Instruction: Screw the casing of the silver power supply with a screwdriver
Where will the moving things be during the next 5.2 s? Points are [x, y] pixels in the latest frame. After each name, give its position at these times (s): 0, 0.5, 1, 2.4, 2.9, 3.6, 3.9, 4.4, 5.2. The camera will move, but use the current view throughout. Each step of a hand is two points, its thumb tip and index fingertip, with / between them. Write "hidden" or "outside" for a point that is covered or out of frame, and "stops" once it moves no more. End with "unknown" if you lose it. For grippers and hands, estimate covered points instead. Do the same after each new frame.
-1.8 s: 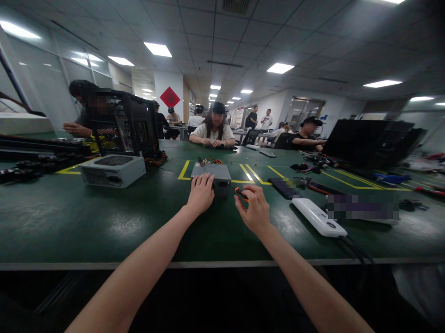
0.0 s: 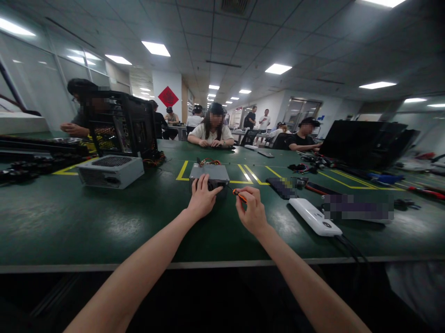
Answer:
orange and black screwdriver: [238, 194] [240, 196] [239, 196] [234, 202] stops
right hand: [238, 200]/[238, 193] [238, 200]/[241, 191] [237, 200]/[240, 192] [231, 207]/[233, 206] [227, 211]/[229, 209] [228, 210]/[231, 211] [227, 212]/[232, 213] [230, 207]/[232, 208] [229, 209]/[230, 204]

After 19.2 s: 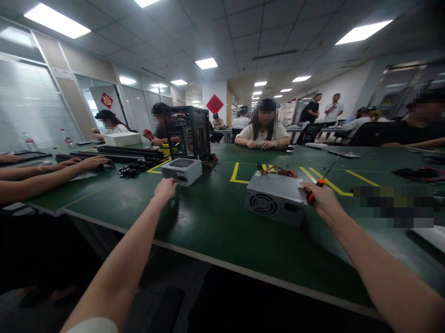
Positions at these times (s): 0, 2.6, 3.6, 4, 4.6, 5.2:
orange and black screwdriver: hidden [329, 182] [325, 189] [330, 188] [328, 178] [328, 241]
left hand: [177, 184]/[176, 184] [288, 202]/[293, 199] [285, 211]/[283, 211] [278, 217]/[279, 221] [280, 217]/[280, 217] [310, 197]/[314, 198]

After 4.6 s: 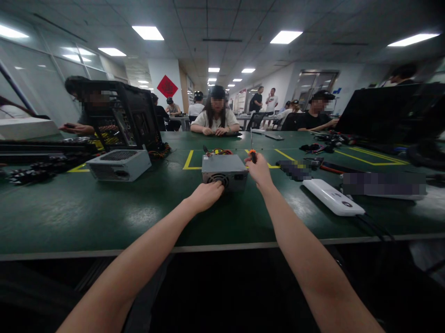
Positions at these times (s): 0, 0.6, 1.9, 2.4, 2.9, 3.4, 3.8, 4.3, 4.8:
orange and black screwdriver: [253, 155] [247, 204] hidden [259, 204] [256, 204] [253, 207] [251, 207] [257, 207] [258, 203]
left hand: [221, 195]/[222, 195] [238, 172]/[242, 172] [235, 177]/[239, 180] [235, 184]/[240, 184] [237, 184]/[243, 189] stops
right hand: [248, 163]/[247, 156] [246, 208]/[247, 206] unknown

